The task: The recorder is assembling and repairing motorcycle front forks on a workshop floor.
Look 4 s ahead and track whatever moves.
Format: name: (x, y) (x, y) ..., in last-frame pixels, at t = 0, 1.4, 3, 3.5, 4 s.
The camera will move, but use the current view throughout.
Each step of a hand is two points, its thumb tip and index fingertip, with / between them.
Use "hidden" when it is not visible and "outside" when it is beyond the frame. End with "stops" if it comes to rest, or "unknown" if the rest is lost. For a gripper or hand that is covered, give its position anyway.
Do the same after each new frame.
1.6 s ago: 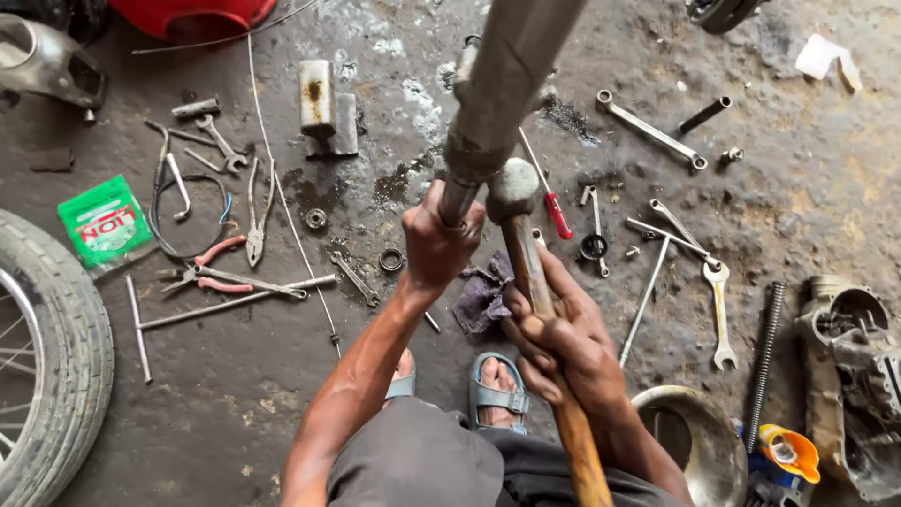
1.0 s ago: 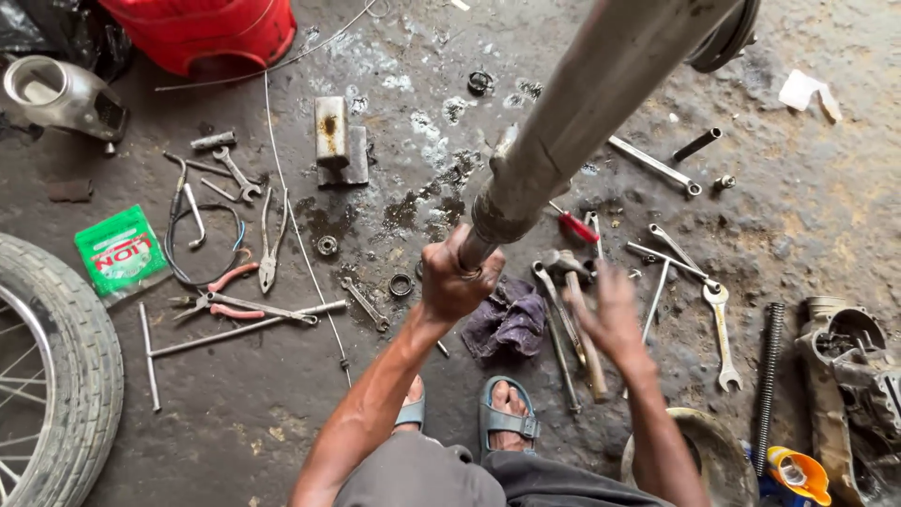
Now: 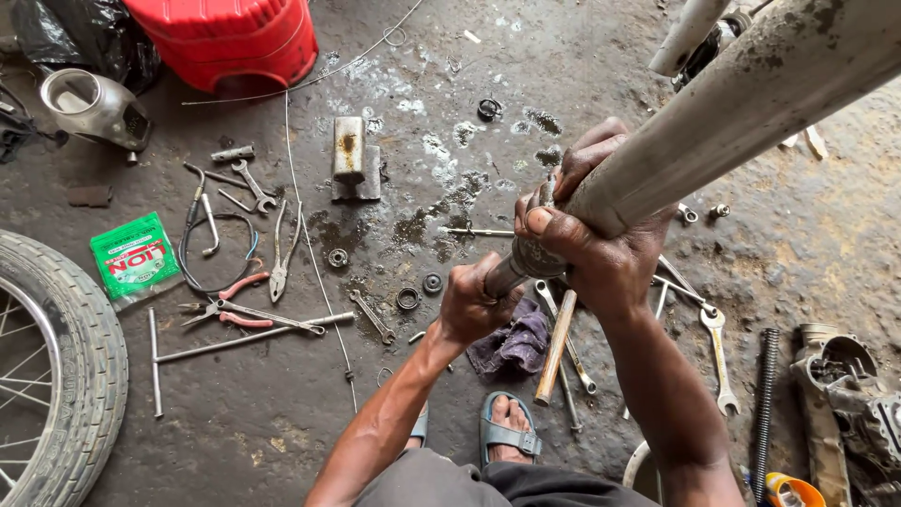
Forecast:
grey outer fork tube: (697, 127) (702, 182) hidden (860, 205) (637, 251)
chrome inner fork tube with damper rod: (501, 279) (511, 286) (534, 249) (509, 272) (460, 278)
left hand: (525, 286)/(501, 287) (531, 293)/(508, 287) (525, 296)/(520, 298) (504, 314)/(485, 327) (484, 318)/(465, 331)
right hand: (541, 213)/(568, 185) (540, 232)/(580, 201) unknown

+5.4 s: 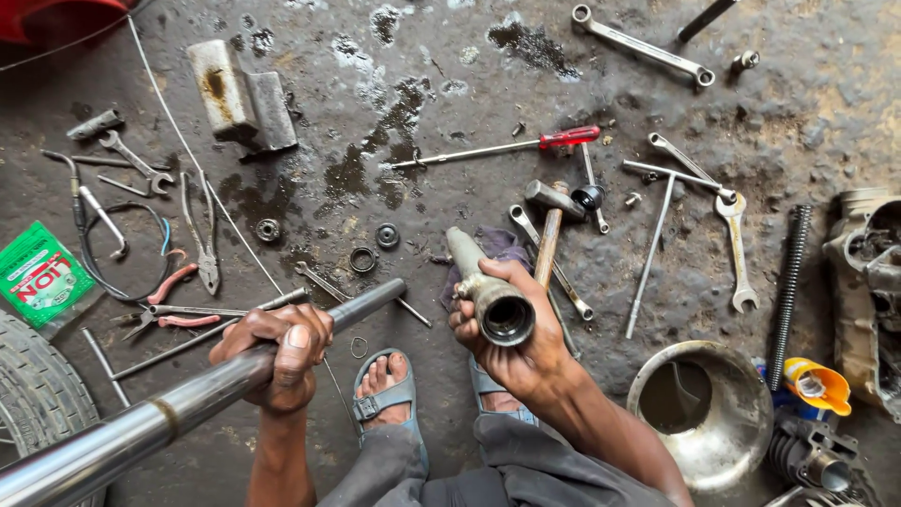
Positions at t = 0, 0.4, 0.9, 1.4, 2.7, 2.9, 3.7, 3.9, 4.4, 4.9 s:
grey outer fork tube: (487, 286) (485, 282) (505, 277) (552, 266) (603, 263) (616, 265) (652, 282) (660, 283) (672, 285) (614, 292)
chrome inner fork tube with damper rod: (197, 394) (202, 393) (208, 388) (198, 383) (206, 367) (205, 365) (218, 354) (221, 354) (227, 350) (164, 302)
left hand: (298, 331)/(294, 346) (301, 328)/(297, 344) (284, 334)/(278, 348) (265, 334)/(256, 349) (268, 319)/(260, 339) (268, 318)/(261, 335) (302, 299)/(292, 318) (310, 297)/(302, 318) (316, 291)/(306, 311) (348, 279)/(336, 293)
right hand: (489, 263)/(464, 288) (487, 254)/(463, 278) (510, 256)/(483, 282) (571, 250)/(527, 264) (651, 245)/(578, 251) (674, 249)/(589, 254) (743, 277)/(627, 270) (752, 281)/(634, 273) (766, 286)/(648, 280) (656, 283)/(598, 287)

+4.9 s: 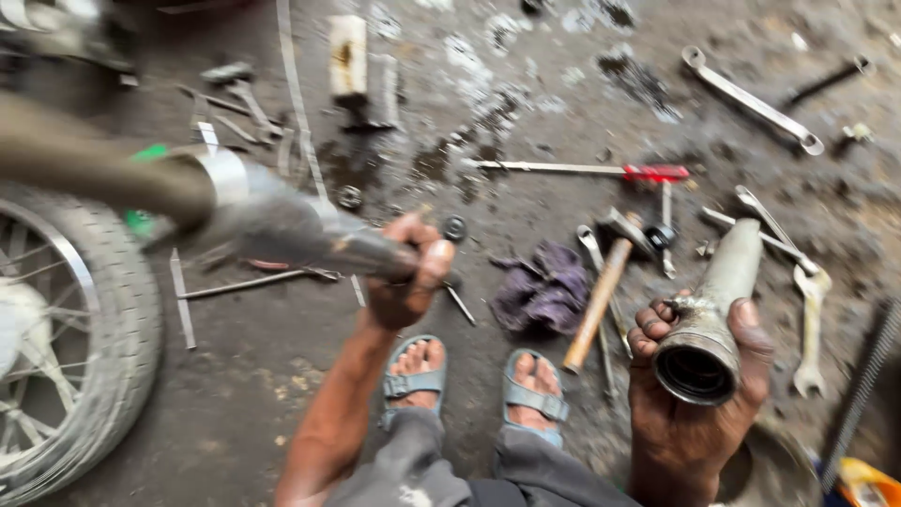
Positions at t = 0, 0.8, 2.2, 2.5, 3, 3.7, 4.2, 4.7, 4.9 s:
grey outer fork tube: (715, 313) (588, 293) (525, 332) stops
chrome inner fork tube with damper rod: (289, 225) (367, 203) (519, 266) (567, 273) (604, 366) (590, 390) (601, 450) (661, 441) (631, 257)
left hand: (442, 249)/(428, 258) (461, 256)/(436, 271) (519, 308)/(508, 301) (541, 304)/(514, 299) (538, 303)/(520, 292) (559, 352)/(534, 320) (608, 467)/(583, 390) unknown
right hand: (756, 319)/(688, 312) (577, 292)/(567, 289) (683, 343)/(722, 262) outside outside outside outside/(590, 455) (596, 359)/(592, 308) (595, 285)/(603, 288)

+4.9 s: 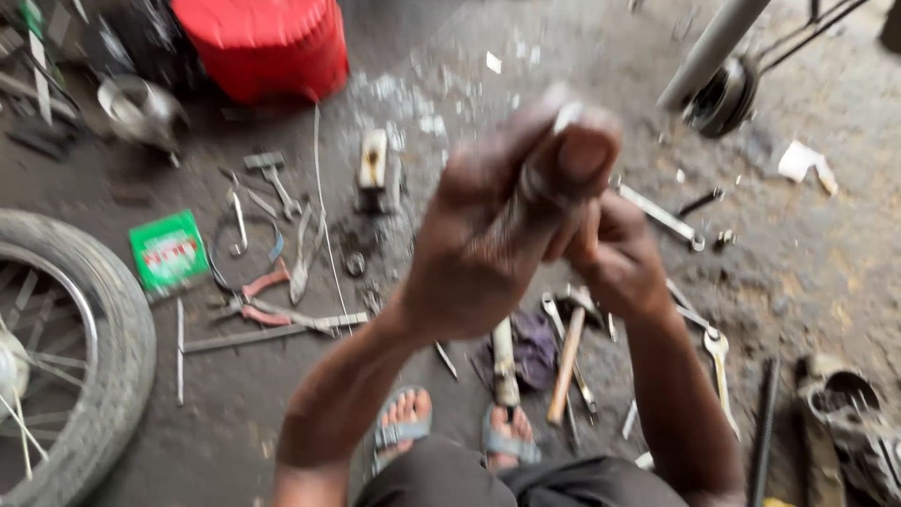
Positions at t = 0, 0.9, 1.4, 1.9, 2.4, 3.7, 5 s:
grey outer fork tube: (504, 359) (504, 359) (527, 329) (607, 277) (609, 284) (672, 332) hidden
chrome inner fork tube with damper rod: (563, 169) (528, 151) (503, 138) (467, 236) (463, 236) (511, 186) (536, 254)
left hand: (569, 169)/(609, 158) (510, 127)/(525, 120) (528, 145)/(546, 129) (509, 102)/(519, 151) (508, 115)/(513, 135) (544, 156)/(546, 155) (564, 251)/(547, 207)
right hand: (557, 241)/(562, 250) (514, 313)/(533, 301) (509, 318)/(528, 297) (585, 284)/(593, 285) (600, 289)/(610, 284) (711, 288)/(689, 302) unknown

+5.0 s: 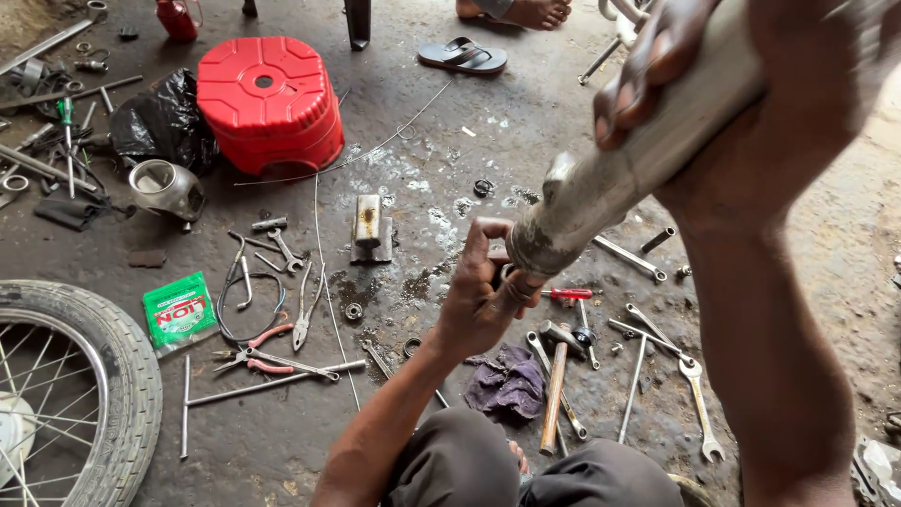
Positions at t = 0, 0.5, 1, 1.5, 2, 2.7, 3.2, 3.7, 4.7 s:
grey outer fork tube: (641, 148) (621, 142) (601, 165) (582, 176) (598, 161) (573, 213) (570, 233) (539, 233) (540, 216)
chrome inner fork tube with damper rod: (510, 282) (504, 288) (495, 297) (487, 304) (492, 310) (495, 315) (438, 342) (454, 333) (480, 319)
left hand: (531, 276)/(515, 245) (544, 283)/(473, 212) (546, 288)/(504, 213) (531, 313)/(522, 306) (515, 311)/(504, 314) (523, 315)/(520, 304) (521, 325)/(513, 300) (521, 324)/(518, 298) (503, 330)/(502, 328)
right hand: (772, 30)/(700, 48) (648, 79)/(654, 51) (631, 90)/(633, 61) (611, 117)/(618, 79) (578, 167)/(593, 117) (577, 213)/(576, 151) (559, 242)/(579, 178) (546, 231)/(533, 194) (518, 226)/(535, 161)

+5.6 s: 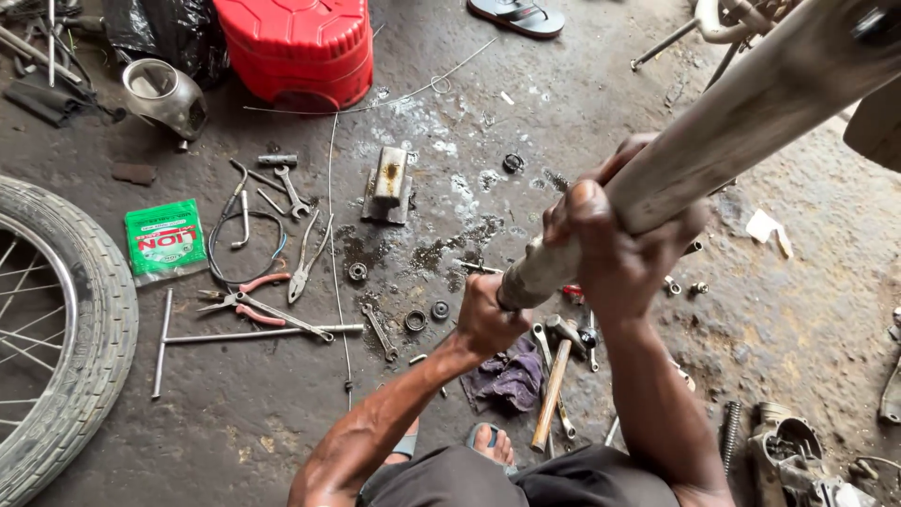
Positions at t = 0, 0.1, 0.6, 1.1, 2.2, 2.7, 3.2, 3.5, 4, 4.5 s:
wooden-handled hammer: (553, 383) (553, 383) (553, 383) (553, 383) (553, 383) (553, 383) (553, 383) (553, 383) (562, 374) (627, 374)
grey outer fork tube: (683, 155) (685, 159) (658, 180) (617, 185) (627, 198) (663, 218) (672, 194) (589, 171) (542, 163) (546, 171)
chrome inner fork tube with damper rod: (504, 299) (497, 304) (499, 302) (467, 311) (463, 310) (511, 306) (499, 296) (483, 295) (472, 324) (468, 337)
left hand: (526, 302)/(513, 316) (522, 302)/(515, 312) (524, 304)/(515, 315) (525, 296)/(519, 299) (534, 296)/(525, 288) (537, 317)/(537, 307) (532, 306)/(527, 308) (527, 297)/(506, 307) (531, 286)/(506, 295) (529, 286)/(524, 275)
right hand: (577, 205)/(606, 172) (578, 207)/(610, 169) (581, 222)/(607, 189) (586, 190)/(618, 143) (563, 207)/(595, 193) (584, 251)/(610, 239) (605, 247)/(598, 234) (550, 354)/(580, 349) (550, 357)/(553, 354) (579, 355)/(575, 306)

